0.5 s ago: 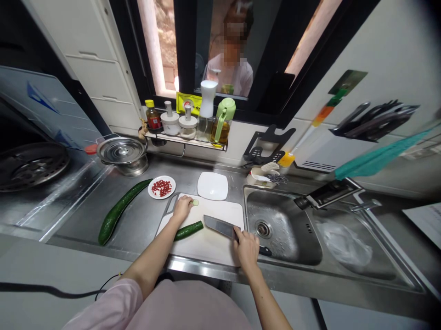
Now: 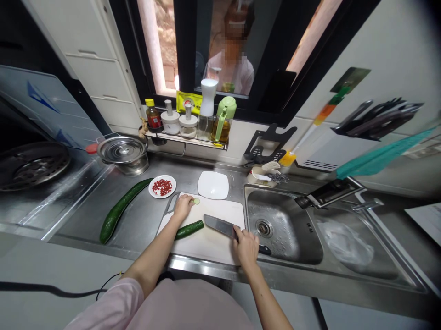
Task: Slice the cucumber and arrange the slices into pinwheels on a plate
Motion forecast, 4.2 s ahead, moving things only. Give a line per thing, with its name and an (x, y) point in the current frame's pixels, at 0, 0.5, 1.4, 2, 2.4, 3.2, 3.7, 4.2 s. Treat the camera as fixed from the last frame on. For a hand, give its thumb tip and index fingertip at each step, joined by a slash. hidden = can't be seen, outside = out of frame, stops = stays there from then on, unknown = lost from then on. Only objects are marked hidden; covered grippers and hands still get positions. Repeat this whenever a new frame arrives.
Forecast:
black-handled kitchen knife: (229, 230) (228, 221) (207, 227) (210, 236) (210, 235) (207, 231) (205, 228) (204, 226)
left hand: (193, 202)/(194, 201) (192, 216)/(193, 215) (199, 228)/(202, 225) stops
right hand: (238, 238)/(235, 227) (232, 226)/(229, 221) (213, 238)/(213, 236) (217, 245)/(214, 245) (216, 244)/(213, 243) (213, 240)/(210, 238) (212, 237)/(208, 235) (210, 236)/(207, 234)

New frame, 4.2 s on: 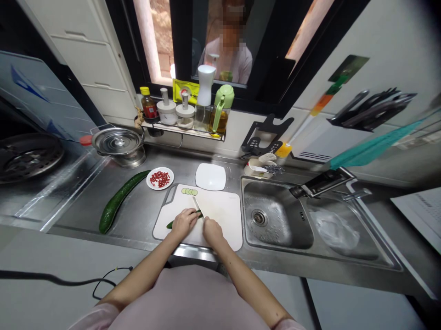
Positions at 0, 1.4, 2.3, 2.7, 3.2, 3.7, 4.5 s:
black-handled kitchen knife: (202, 215) (220, 215) (230, 222) (229, 221) (229, 221) (229, 220) (223, 218)
thin cucumber slice: hidden (208, 207) (202, 196) (198, 192) stops
left hand: (197, 216)/(201, 215) (206, 206)/(206, 200) (200, 196)/(202, 196) (195, 192)/(197, 190) (195, 191)/(198, 189) (196, 191)/(197, 193) (192, 213)/(194, 211)
right hand: (208, 224)/(205, 222) (222, 222)/(220, 209) (237, 231)/(235, 219) (236, 230)/(234, 218) (236, 230)/(234, 218) (236, 229)/(234, 217) (228, 223)/(226, 216)

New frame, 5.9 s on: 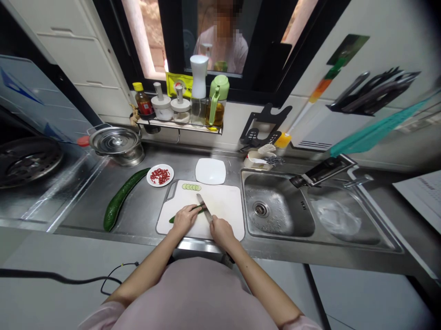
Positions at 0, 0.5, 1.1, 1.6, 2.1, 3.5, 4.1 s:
black-handled kitchen knife: (208, 214) (209, 218) (207, 216) (206, 215) (204, 212) (209, 221) (220, 213)
right hand: (213, 223)/(212, 222) (215, 225)/(213, 225) (213, 223)/(211, 223) (211, 221)/(209, 220) (210, 219)/(207, 218) (214, 228)/(212, 227) (225, 220)/(223, 218)

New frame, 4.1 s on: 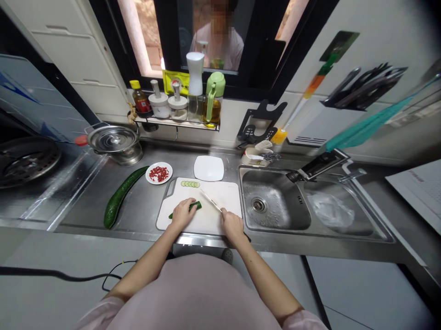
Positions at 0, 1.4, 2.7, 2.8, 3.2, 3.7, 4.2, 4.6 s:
black-handled kitchen knife: (219, 208) (224, 212) (227, 211) (227, 210) (224, 208) (219, 203) (207, 208) (206, 210)
thin cucumber slice: (214, 202) (200, 187) stops
left hand: (195, 205)/(196, 202) (197, 187)/(197, 187) (198, 182)/(197, 183) (195, 180)/(195, 182) (185, 187)/(187, 188) (197, 208)/(199, 204) stops
right hand: (224, 214)/(222, 213) (231, 218)/(228, 207) (233, 217)/(230, 208) (233, 216)/(231, 208) (229, 211)/(228, 208) (219, 207)/(217, 209) (211, 214)/(211, 214) (210, 216)/(209, 215)

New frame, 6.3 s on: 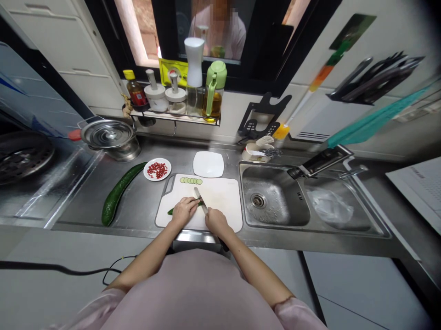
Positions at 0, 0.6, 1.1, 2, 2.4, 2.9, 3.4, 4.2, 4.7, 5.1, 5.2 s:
black-handled kitchen knife: (205, 208) (202, 205) (201, 202) (209, 213) (221, 207) (218, 205) (220, 208) (228, 208) stops
thin cucumber slice: hidden hidden hidden (205, 206) (215, 200) (209, 198) (208, 201) (202, 181) stops
left hand: (197, 204)/(200, 201) (197, 204)/(200, 201) (197, 205)/(200, 201) (196, 204)/(199, 201) (196, 204)/(199, 200) (194, 191)/(195, 188) (206, 199)/(207, 198) (199, 181)/(200, 180) (199, 181)/(200, 180) (199, 179)/(200, 180) (195, 175)/(195, 175)
right hand: (210, 215)/(208, 214) (207, 212)/(206, 210) (205, 209)/(204, 208) (214, 219)/(213, 219) (226, 213)/(224, 211) (223, 211)/(221, 200) (222, 211)/(218, 203) (234, 215)/(231, 204) stops

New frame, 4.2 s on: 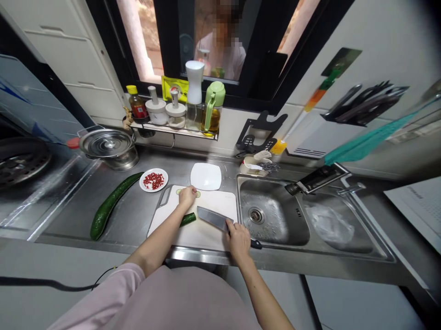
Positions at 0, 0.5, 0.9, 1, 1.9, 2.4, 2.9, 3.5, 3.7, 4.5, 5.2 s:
black-handled kitchen knife: (223, 224) (223, 222) (224, 222) (225, 221) (210, 216) (200, 222) (202, 228) (200, 226) (199, 225) (196, 219) (199, 217)
left hand: (195, 193)/(196, 192) (195, 193)/(196, 192) (195, 191)/(196, 192) (191, 187)/(191, 187) (191, 217)/(193, 215) stops
right hand: (229, 231)/(227, 220) (230, 230)/(228, 219) (230, 231)/(228, 219) (230, 229)/(228, 219) (210, 221)/(210, 222) (203, 227)/(204, 226) (206, 234)/(205, 234) (205, 232)/(203, 232) (204, 232)/(203, 231) (201, 228)/(200, 225) (200, 222)/(200, 220)

